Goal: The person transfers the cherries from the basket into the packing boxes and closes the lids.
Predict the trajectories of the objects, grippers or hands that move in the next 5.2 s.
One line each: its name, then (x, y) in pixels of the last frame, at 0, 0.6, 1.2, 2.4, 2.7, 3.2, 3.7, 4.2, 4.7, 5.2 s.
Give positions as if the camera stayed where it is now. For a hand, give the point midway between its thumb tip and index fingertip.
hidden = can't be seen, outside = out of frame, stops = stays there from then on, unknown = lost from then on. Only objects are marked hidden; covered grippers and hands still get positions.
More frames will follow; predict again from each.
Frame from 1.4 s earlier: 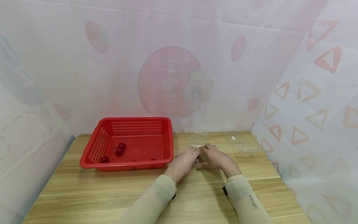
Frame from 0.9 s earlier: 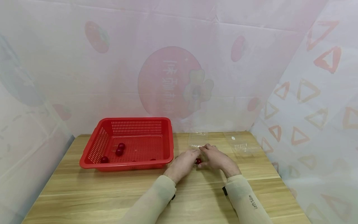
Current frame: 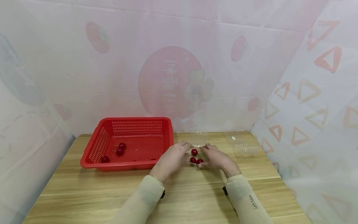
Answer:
dark red cherry: (122, 146) (122, 146) (122, 146) hidden hidden hidden (126, 148) (136, 144) (150, 142) (162, 143)
left hand: (187, 151) (169, 143) (151, 141) (125, 146) (124, 150) (122, 152) (123, 149) (133, 147) (147, 144) (158, 143)

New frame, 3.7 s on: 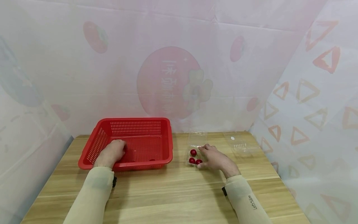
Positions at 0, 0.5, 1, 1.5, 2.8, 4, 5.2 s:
dark red cherry: (124, 149) (135, 145) (149, 143) (161, 144) hidden (196, 159) (196, 159)
left hand: (121, 150) (132, 148) (146, 144) (157, 144) (179, 151) (191, 158) (189, 157)

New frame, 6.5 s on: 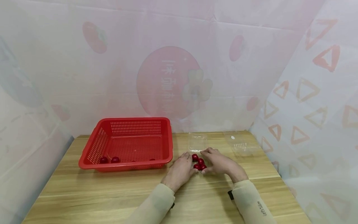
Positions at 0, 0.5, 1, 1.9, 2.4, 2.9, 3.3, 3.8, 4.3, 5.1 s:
clear plastic clamshell box: (197, 154) (198, 154) (198, 154) (199, 155) (199, 157) (198, 161) (198, 162) (197, 162) (196, 161) (195, 160)
left hand: (189, 163) (189, 163) (189, 163) (189, 163) (189, 163) (189, 162) (187, 163) (185, 165) (184, 163) (184, 157)
right hand: (196, 161) (201, 145) (202, 140) (202, 140) (199, 143) (197, 149) (197, 153) (196, 160) stops

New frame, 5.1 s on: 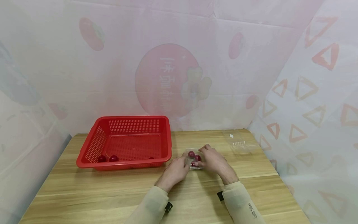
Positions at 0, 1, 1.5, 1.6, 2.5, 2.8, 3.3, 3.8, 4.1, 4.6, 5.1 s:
clear plastic clamshell box: (194, 159) (195, 157) (194, 157) (193, 156) (193, 155) stops
right hand: (192, 157) (197, 156) (196, 155) (195, 154) (196, 151) (195, 151) (193, 149) (193, 151) (190, 154) (188, 158) (187, 155)

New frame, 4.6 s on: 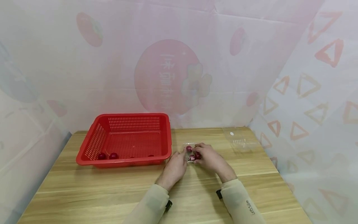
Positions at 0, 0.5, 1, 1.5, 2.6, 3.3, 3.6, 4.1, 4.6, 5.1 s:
clear plastic clamshell box: (192, 152) (192, 151) (188, 144) (185, 140) (181, 132) stops
left hand: (182, 153) (183, 158) (182, 161) (181, 167) (180, 174) (181, 174) (181, 173) (183, 176) (188, 180) (189, 183)
right hand: (188, 156) (187, 153) (183, 147) (179, 141) (176, 133) (187, 132) (196, 131) (213, 131) (225, 133) (232, 137)

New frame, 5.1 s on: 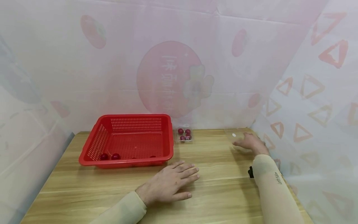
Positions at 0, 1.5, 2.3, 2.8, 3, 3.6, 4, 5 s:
clear clamshell box with white sticker: (239, 141) (235, 143) (218, 147) (212, 149) stops
left hand: (191, 184) (190, 184) (189, 184) (190, 185) (192, 184) (200, 178) (203, 177) (193, 169)
right hand: (234, 138) (228, 143) (212, 146) (205, 148) (205, 148) (205, 148) (206, 148) (203, 152)

